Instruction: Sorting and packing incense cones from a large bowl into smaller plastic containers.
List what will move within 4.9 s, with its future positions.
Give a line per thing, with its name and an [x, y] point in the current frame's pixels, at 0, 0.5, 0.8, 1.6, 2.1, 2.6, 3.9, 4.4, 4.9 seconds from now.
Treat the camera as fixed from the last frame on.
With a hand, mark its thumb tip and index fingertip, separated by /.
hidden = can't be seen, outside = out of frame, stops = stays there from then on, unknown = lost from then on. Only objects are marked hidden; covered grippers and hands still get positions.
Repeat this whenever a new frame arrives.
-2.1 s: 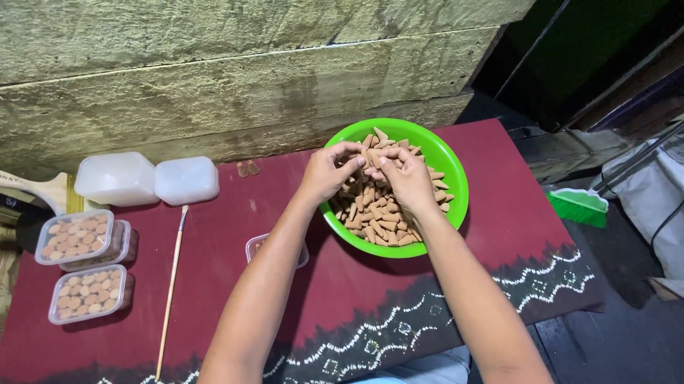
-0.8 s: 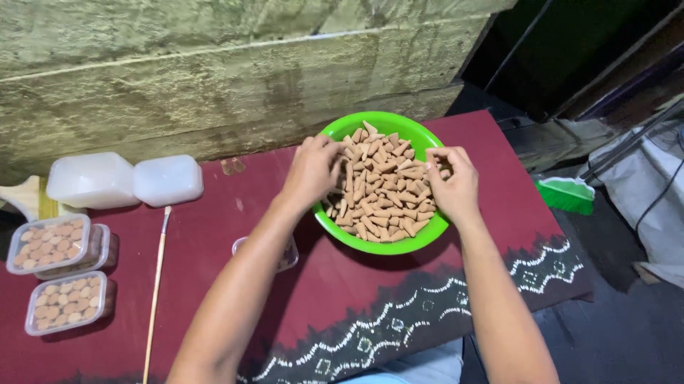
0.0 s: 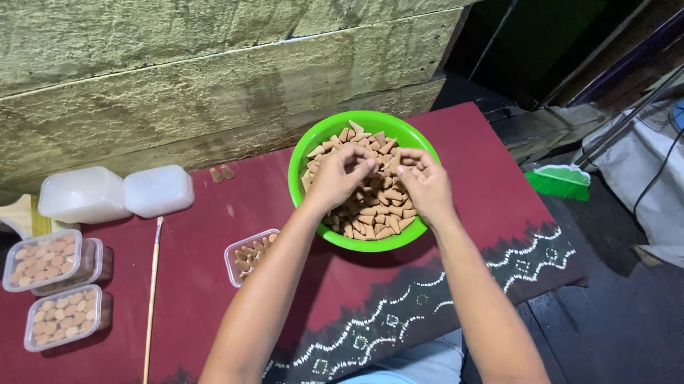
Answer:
right hand: [400, 171]/[402, 150] [394, 170]/[393, 154] [389, 172]/[388, 156] stops

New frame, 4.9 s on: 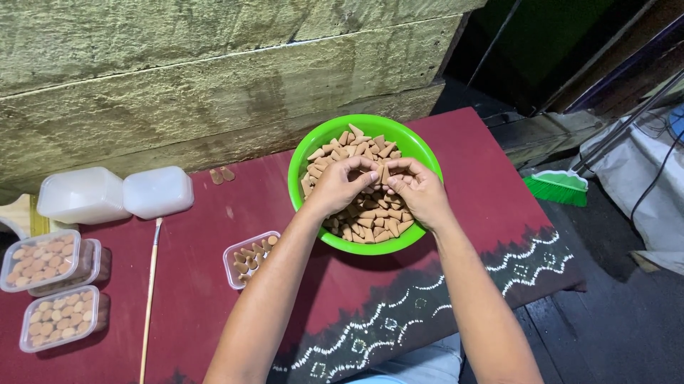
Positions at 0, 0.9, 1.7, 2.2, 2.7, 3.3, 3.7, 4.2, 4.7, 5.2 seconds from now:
tan incense cone: [378, 173] [378, 173] [377, 172] [288, 155] [210, 218] [209, 217] [208, 215] [205, 214] [205, 216] [218, 224]
tan incense cone: [385, 174] [385, 174] [384, 176] [392, 172] [393, 172] [401, 167] hidden hidden hidden hidden
tan incense cone: hidden hidden hidden hidden hidden hidden hidden [370, 140] [356, 163] [319, 201]
left hand: [374, 170]/[379, 163] [375, 169]/[379, 164] [376, 171]/[377, 165] [288, 158]/[287, 152] [211, 223]/[210, 209] [210, 223]/[202, 211] [209, 223]/[201, 214] [204, 222]/[196, 213] [207, 224]/[197, 204] [221, 232]/[215, 213]
right hand: [388, 178]/[386, 161] [388, 178]/[386, 161] [383, 182]/[383, 163] [395, 172]/[393, 162] [396, 173]/[391, 161] [401, 170]/[403, 161] [408, 138]/[400, 134] [368, 143]/[365, 131] [362, 165]/[357, 148] [325, 209]/[319, 196]

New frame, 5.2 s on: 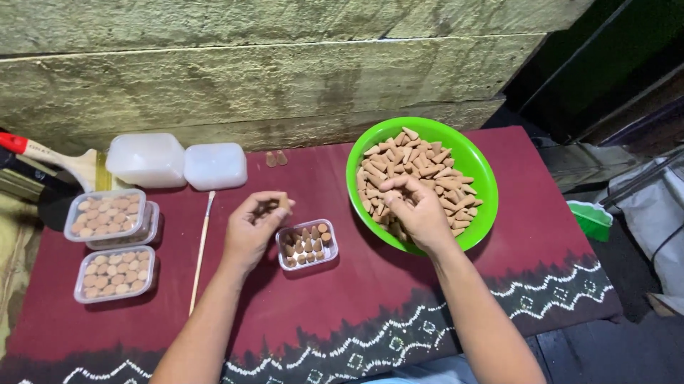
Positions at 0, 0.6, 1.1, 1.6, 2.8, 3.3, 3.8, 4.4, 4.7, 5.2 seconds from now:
tan incense cone: [283, 203] [285, 198] [294, 205] [301, 220] [327, 248] [326, 237] stops
tan incense cone: hidden [296, 209] hidden hidden hidden hidden hidden hidden hidden [326, 252]
tan incense cone: [382, 194] [303, 196] [305, 203] [337, 207] [336, 243] [339, 242] [332, 243] [326, 237] [327, 239] [328, 244]
left hand: [285, 210]/[281, 191] [281, 206]/[280, 194] [289, 209]/[292, 198] [297, 224]/[298, 209] [329, 259]/[322, 256] [326, 257]/[323, 257] [327, 255]/[324, 255] [322, 258]/[322, 255] [321, 260]/[323, 255] [317, 252]/[318, 247]
right hand: [387, 203]/[382, 189] [305, 202]/[302, 177] [311, 201]/[308, 189] [339, 211]/[330, 198] [345, 246]/[337, 237] [343, 246]/[335, 237] [336, 248]/[330, 239] [333, 248]/[326, 239] [333, 250]/[326, 241] [334, 250]/[330, 245]

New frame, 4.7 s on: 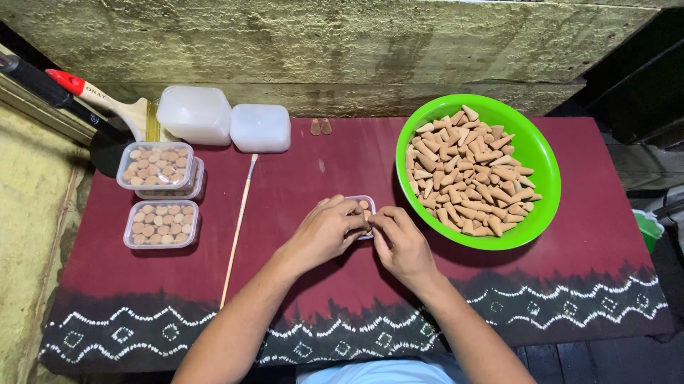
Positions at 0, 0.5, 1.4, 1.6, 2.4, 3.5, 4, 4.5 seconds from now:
left hand: [360, 236]/[363, 232] [357, 228]/[359, 223] [349, 235]/[347, 232] [351, 236]/[348, 233] [352, 234]/[349, 233] [326, 207]/[319, 216] [302, 248]/[325, 231] [326, 249]/[347, 241]
right hand: [373, 228]/[367, 219] [374, 228]/[370, 223] [381, 237]/[371, 234] [380, 236]/[370, 233] [372, 238]/[370, 231] [462, 236]/[456, 233] [470, 227]/[489, 172] [463, 213]/[468, 174]

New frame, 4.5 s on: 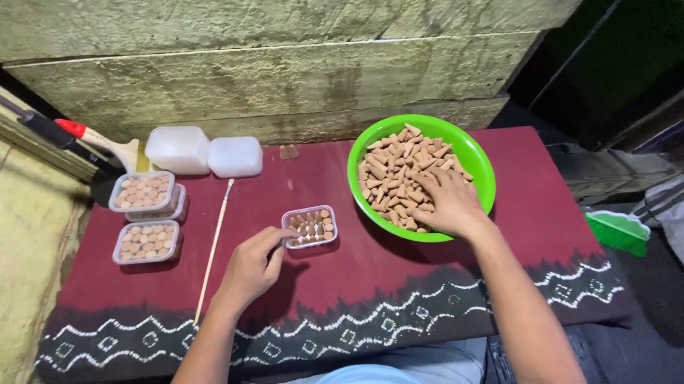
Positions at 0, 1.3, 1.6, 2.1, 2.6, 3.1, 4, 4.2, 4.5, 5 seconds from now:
left hand: [282, 246]/[299, 238] [283, 235]/[294, 225] [315, 192]/[328, 181] [383, 176]/[385, 169] [373, 176]/[391, 156] [373, 172]/[390, 149] [372, 179]/[386, 158] [398, 178]/[398, 171] [406, 174]/[398, 168] [385, 146]/[385, 144]
right hand: [410, 212]/[413, 179] [401, 171]/[398, 150] [375, 186]/[372, 158] [432, 182]/[435, 174] [398, 184]/[417, 151] [392, 198]/[392, 177] [430, 201]/[426, 184] [438, 195]/[440, 176] [442, 195]/[445, 178] [393, 183]/[398, 148]

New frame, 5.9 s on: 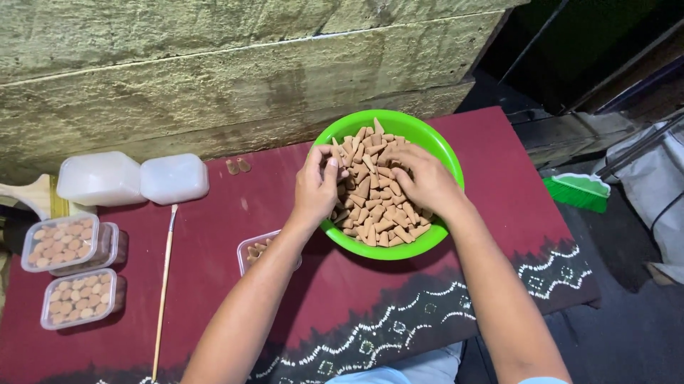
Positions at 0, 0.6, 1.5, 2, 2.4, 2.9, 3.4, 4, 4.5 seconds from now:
tan incense cone: [335, 156] [339, 157] [342, 159] [342, 158] [351, 160] [358, 166] [361, 170] [343, 158] [337, 156]
tan incense cone: hidden hidden hidden [362, 157] [384, 151] [370, 167] [369, 172] [389, 154] hidden
left hand: [330, 159]/[339, 155] [332, 160]/[343, 157] [335, 162]/[344, 160] [335, 161]/[344, 156] [349, 164]/[351, 155] [352, 168]/[359, 160] [355, 170]/[364, 162] [337, 162]/[344, 155] [332, 159]/[338, 156]
right hand: [396, 172]/[385, 158] [409, 159]/[399, 162] [375, 173]/[375, 167] [372, 161]/[374, 156] [389, 157]/[394, 148] [380, 162]/[377, 148] [375, 163]/[372, 151] [394, 155]/[389, 145] [369, 158]/[353, 153]

